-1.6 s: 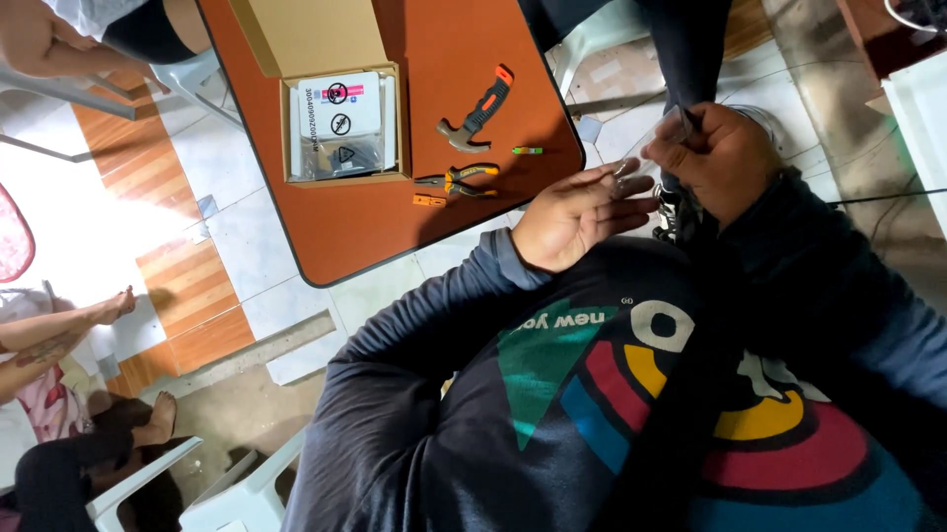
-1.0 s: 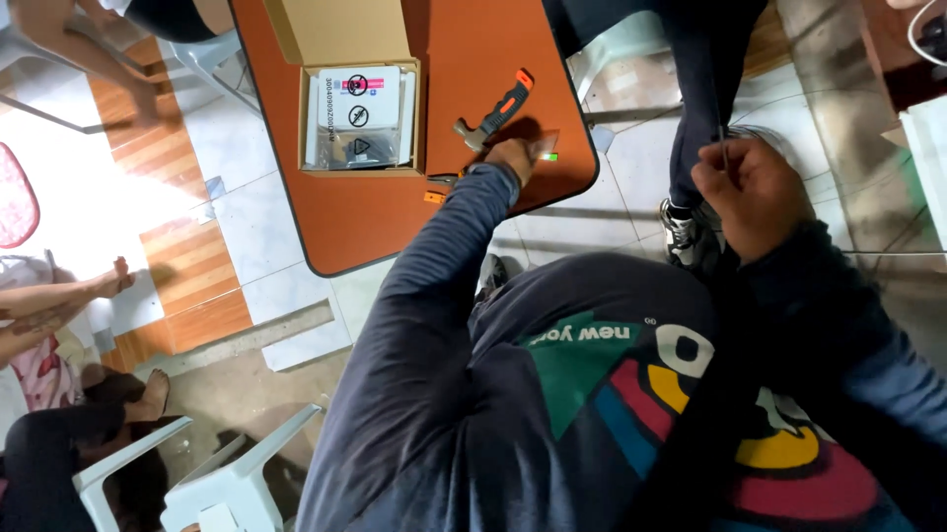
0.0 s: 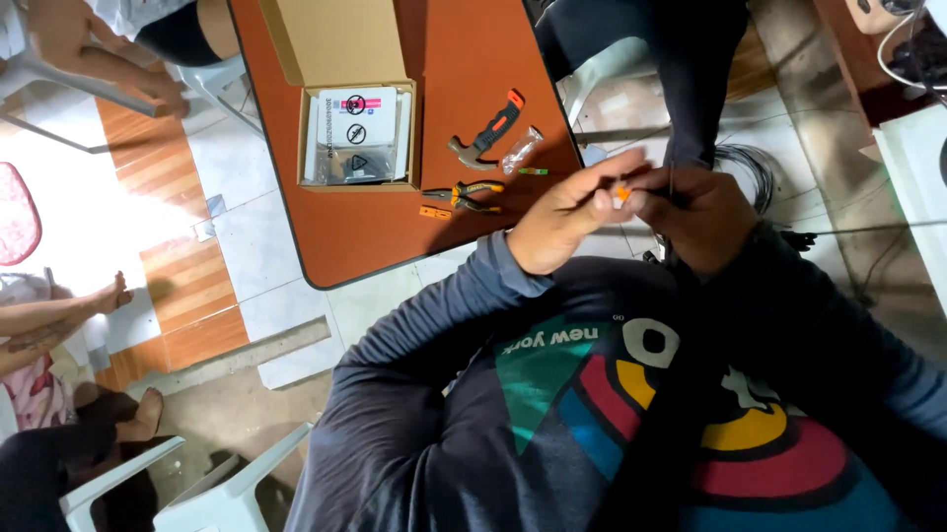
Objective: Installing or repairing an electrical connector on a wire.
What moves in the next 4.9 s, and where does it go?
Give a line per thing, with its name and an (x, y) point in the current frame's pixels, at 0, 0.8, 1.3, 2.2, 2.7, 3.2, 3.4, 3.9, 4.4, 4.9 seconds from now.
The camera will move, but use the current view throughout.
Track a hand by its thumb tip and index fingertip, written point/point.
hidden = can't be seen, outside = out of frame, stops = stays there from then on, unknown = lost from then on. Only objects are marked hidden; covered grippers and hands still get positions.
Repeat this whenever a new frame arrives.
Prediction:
small orange connector piece: (623, 194) (621, 192) (619, 204) (631, 194) (608, 176) (634, 201) (635, 210) (640, 212) (643, 209) (634, 199)
thin black cable: (670, 189) (654, 206) (646, 208) (663, 203) (643, 192) (654, 214) stops
left hand: (608, 196)/(638, 157) (604, 199)/(619, 191) (607, 210)/(610, 205) (622, 204)/(630, 193) (599, 180)/(602, 170) (627, 203)/(628, 190) (634, 212)/(639, 201) (638, 218)/(644, 207) (639, 212)/(643, 201) (627, 204)/(628, 191)
right hand: (634, 201)/(627, 194) (632, 207)/(639, 187) (631, 215)/(630, 188) (636, 216)/(652, 192) (654, 205)/(641, 193) (662, 230)/(646, 218) (661, 236)/(644, 225) (662, 237)/(646, 227) (655, 232)/(642, 224) (662, 230)/(647, 217)

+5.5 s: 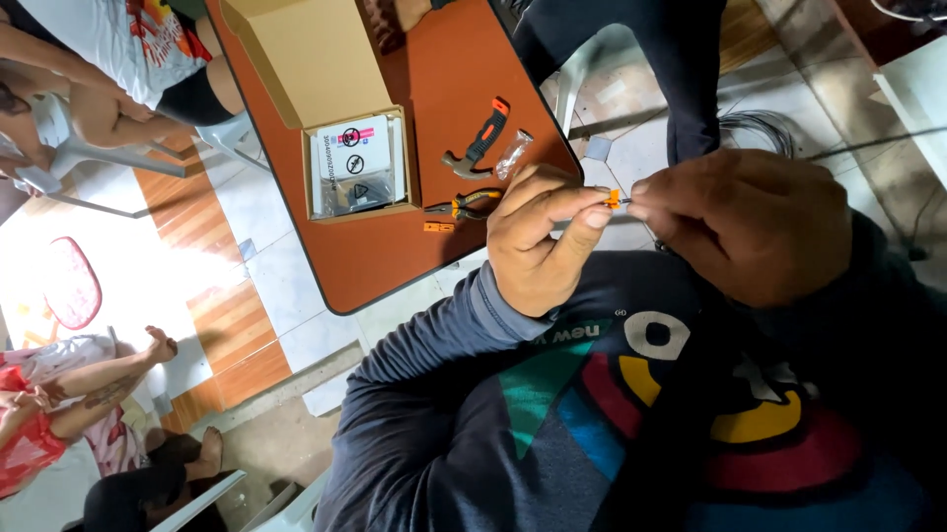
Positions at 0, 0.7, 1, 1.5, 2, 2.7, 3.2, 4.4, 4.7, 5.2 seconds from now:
small orange connector piece: (613, 198) (609, 198) (610, 198) (613, 197) (603, 181) (627, 206) (627, 204) (632, 211) (622, 192) (626, 209)
thin black cable: (629, 201) (626, 203) (625, 204) (628, 204) (640, 196) (653, 202) (651, 202) (655, 206) (649, 188) (650, 201)
left hand: (606, 211)/(602, 192) (604, 210)/(599, 212) (602, 212)/(601, 211) (605, 210)/(606, 213) (600, 188)/(598, 180) (622, 207)/(626, 196) (623, 209)/(623, 199) (634, 213)/(626, 200) (616, 194)/(615, 181) (619, 226)/(621, 203)
right hand: (645, 218)/(648, 188) (625, 225)/(630, 196) (629, 234)/(632, 201) (630, 224)/(633, 196) (649, 217)/(648, 184) (646, 225)/(653, 215) (639, 222)/(640, 210) (638, 233)/(644, 222) (632, 217)/(627, 217) (640, 223)/(629, 230)

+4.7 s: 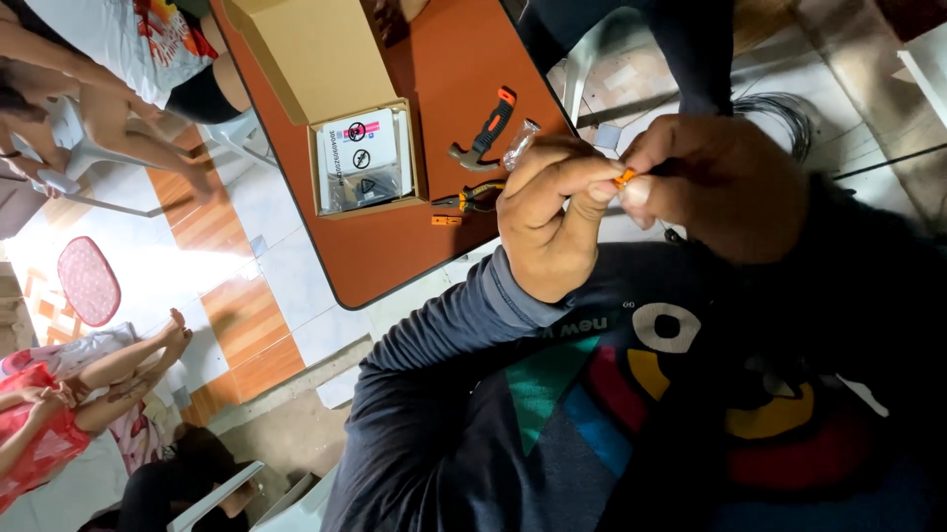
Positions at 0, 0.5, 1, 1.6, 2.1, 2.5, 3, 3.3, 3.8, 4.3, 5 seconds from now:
small orange connector piece: (624, 177) (629, 194) (631, 203) (644, 222) (625, 195) (618, 182) (627, 177) (633, 180) (600, 157) (617, 139) (634, 179)
thin black cable: (653, 171) (654, 185) (657, 193) (667, 210) (638, 203) (640, 190) (646, 183) (653, 189) (718, 146) (745, 117) (668, 180)
left hand: (617, 179)/(615, 166) (621, 213)/(622, 189) (627, 227)/(621, 200) (644, 247)/(640, 219) (631, 210)/(613, 194) (616, 201)/(604, 185) (628, 196)/(633, 173) (634, 191)/(629, 176) (595, 171)/(599, 154) (612, 165)/(614, 136) (627, 194)/(628, 178)
right hand: (636, 203)/(630, 203) (644, 209)/(634, 216) (647, 223)/(643, 223) (647, 248)/(655, 232) (653, 211)/(657, 196) (638, 202)/(638, 180) (643, 208)/(651, 182) (656, 203)/(660, 174) (725, 188)/(738, 138) (734, 192)/(730, 139) (663, 210)/(663, 197)

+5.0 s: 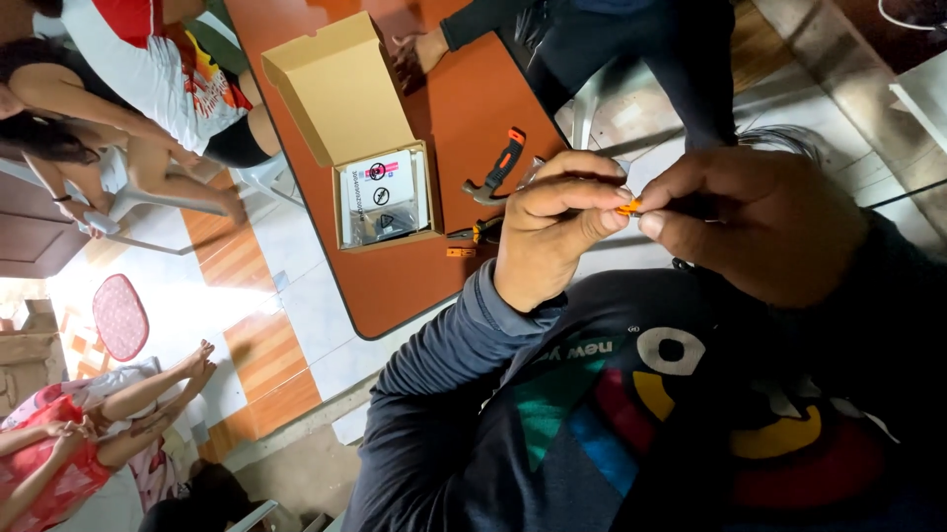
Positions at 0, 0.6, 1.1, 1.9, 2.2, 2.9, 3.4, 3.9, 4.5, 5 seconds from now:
small orange connector piece: (629, 207) (630, 215) (633, 213) (640, 225) (642, 228) (635, 223) (635, 235) (631, 222) (631, 224) (625, 234)
thin black cable: (660, 207) (659, 209) (659, 210) (667, 218) (667, 219) (659, 218) (659, 225) (654, 223) (649, 230) (640, 238)
left hand: (623, 220)/(623, 206) (623, 230)/(621, 216) (627, 227)/(627, 208) (641, 240)/(637, 218) (642, 246)/(641, 223) (632, 240)/(626, 220) (633, 245)/(627, 231) (628, 236)/(629, 218) (635, 237)/(632, 202) (633, 232)/(625, 219)
right hand: (656, 234)/(656, 222) (648, 237)/(653, 228) (656, 236)/(643, 226) (655, 242)/(662, 236) (655, 241)/(662, 240) (640, 245)/(650, 247) (646, 256)/(650, 250) (651, 250)/(645, 226) (659, 254)/(660, 221) (654, 261)/(651, 234)

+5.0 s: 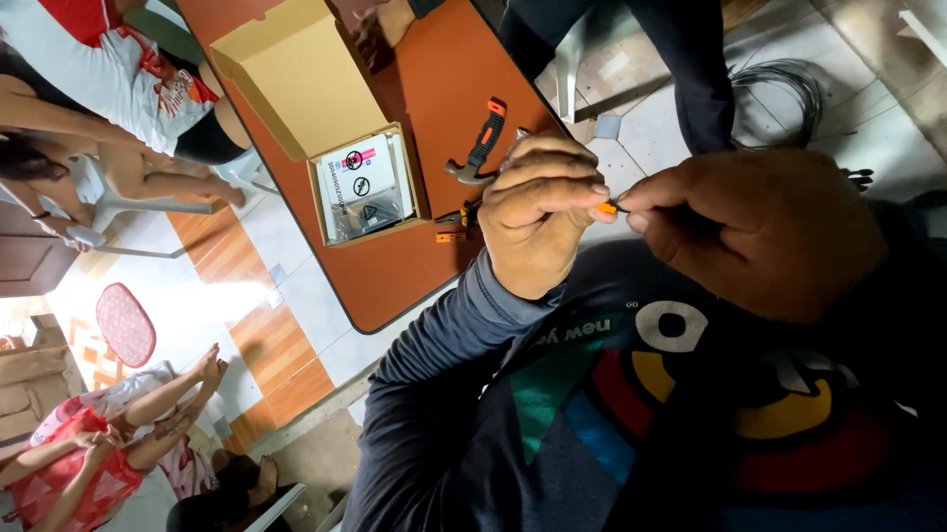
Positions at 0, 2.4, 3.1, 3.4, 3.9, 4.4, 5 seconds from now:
small orange connector piece: (605, 208) hidden (740, 120) (669, 120) (658, 140) (659, 144) (633, 174)
thin black cable: (623, 210) hidden (767, 121) (692, 123) (682, 143) (682, 147) (656, 176)
flat orange stripping guide: (450, 236) (450, 236) (441, 215) (562, 173) (613, 179) (605, 171) (631, 197)
left hand: (614, 206)/(604, 192) (448, 222)/(447, 205) (468, 218)/(455, 212) (596, 178)/(584, 155) (630, 188)/(620, 158) (590, 176)/(580, 122) (628, 200)/(629, 166)
right hand: (639, 235)/(635, 204) (846, 127)/(844, 122) (752, 139)/(763, 121) (692, 138)/(690, 113) (681, 161)/(683, 134) (679, 162)/(686, 139) (664, 193)/(661, 169)

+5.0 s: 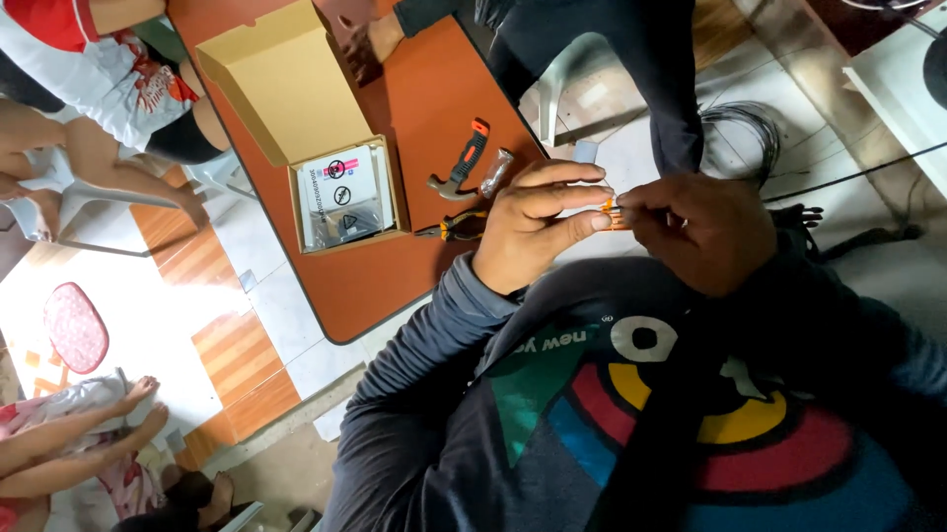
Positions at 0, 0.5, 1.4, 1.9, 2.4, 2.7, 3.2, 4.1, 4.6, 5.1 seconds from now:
small orange connector piece: (608, 204) (605, 217) (579, 203) (598, 226) (597, 230) (599, 231) (611, 205) (599, 202) (600, 216) (599, 237)
thin black cable: (627, 207) (627, 215) (613, 207) (631, 229) (641, 230) (636, 214) (639, 205) (617, 205) (620, 218) (617, 238)
flat orange stripping guide: (611, 220) (604, 230) (590, 252) (633, 257) (694, 277) (710, 169) hidden hidden hidden hidden
left hand: (603, 227)/(605, 196) (600, 227)/(606, 206) (586, 214)/(586, 199) (604, 243)/(607, 223) (607, 247)/(607, 226) (610, 246)/(607, 227) (616, 219)/(614, 201) (599, 212)/(594, 190) (598, 223)/(592, 208) (603, 242)/(588, 226)
right hand: (635, 223)/(632, 202) (629, 225)/(622, 204) (639, 250)/(606, 199) (671, 254)/(655, 237) (704, 253)/(690, 243) (747, 119)/(735, 128) (644, 222)/(641, 188) (622, 215)/(621, 193) (626, 241)/(625, 209) (630, 256)/(627, 231)

